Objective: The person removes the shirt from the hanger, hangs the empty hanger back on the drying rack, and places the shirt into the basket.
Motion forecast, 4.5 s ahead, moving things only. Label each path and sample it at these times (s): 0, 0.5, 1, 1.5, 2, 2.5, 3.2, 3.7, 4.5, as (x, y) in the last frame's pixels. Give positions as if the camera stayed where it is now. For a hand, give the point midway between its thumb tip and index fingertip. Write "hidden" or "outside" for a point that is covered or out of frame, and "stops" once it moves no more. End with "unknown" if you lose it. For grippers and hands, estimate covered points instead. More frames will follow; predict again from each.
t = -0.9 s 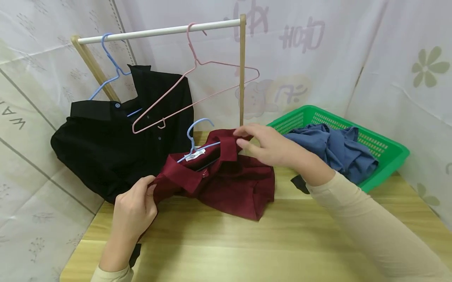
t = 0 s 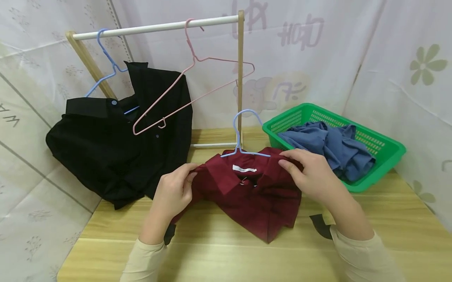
light blue hanger: (239, 154) (246, 163) (243, 166) (249, 161) (254, 163) (255, 163) (244, 160) (246, 162) (251, 164)
left hand: (204, 172) (216, 179) (217, 182) (208, 179) (211, 182) (209, 182) (201, 182) (204, 184) (193, 180)
right hand: (288, 161) (292, 173) (291, 174) (296, 171) (283, 170) (281, 163) (299, 168) (291, 168) (285, 170)

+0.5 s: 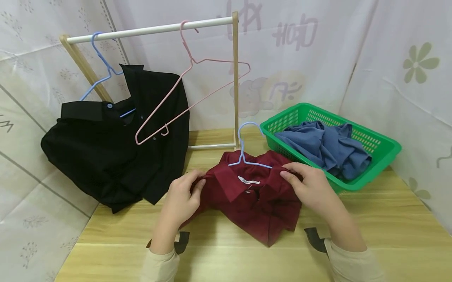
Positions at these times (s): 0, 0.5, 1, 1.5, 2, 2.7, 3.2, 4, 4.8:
light blue hanger: (243, 164) (241, 167) (246, 162) (251, 164) (252, 163) (241, 161) (244, 163) (249, 165) (250, 158)
left hand: (214, 180) (215, 183) (206, 181) (209, 184) (207, 184) (198, 184) (202, 186) (190, 182) (201, 174)
right hand: (289, 173) (288, 174) (293, 171) (280, 170) (278, 164) (296, 168) (288, 168) (282, 170) (295, 170)

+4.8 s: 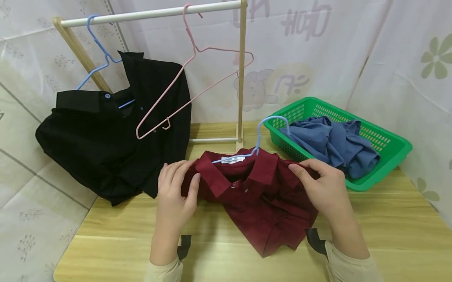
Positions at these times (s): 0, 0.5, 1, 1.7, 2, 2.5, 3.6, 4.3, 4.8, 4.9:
dark red shirt: (253, 196) (253, 196) (253, 199) (252, 196) (256, 196) (250, 198) (248, 200) stops
light blue hanger: (255, 155) (259, 158) (268, 163) (279, 159) (278, 156) (257, 163) (249, 176) (209, 170) (188, 171) (184, 171)
left hand: (203, 171) (203, 178) (202, 179) (189, 180) (205, 185) (186, 170) (210, 182) (169, 179) (141, 181) (138, 181)

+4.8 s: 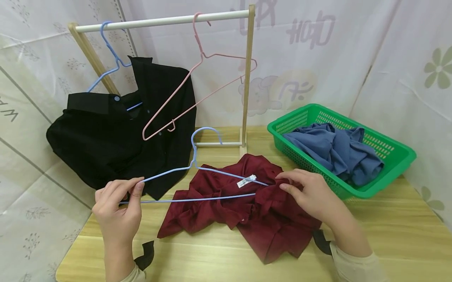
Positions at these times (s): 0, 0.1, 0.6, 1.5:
light blue hanger: (194, 172) (189, 172) (154, 160) hidden
left hand: (148, 181) (144, 181) (108, 184) unknown

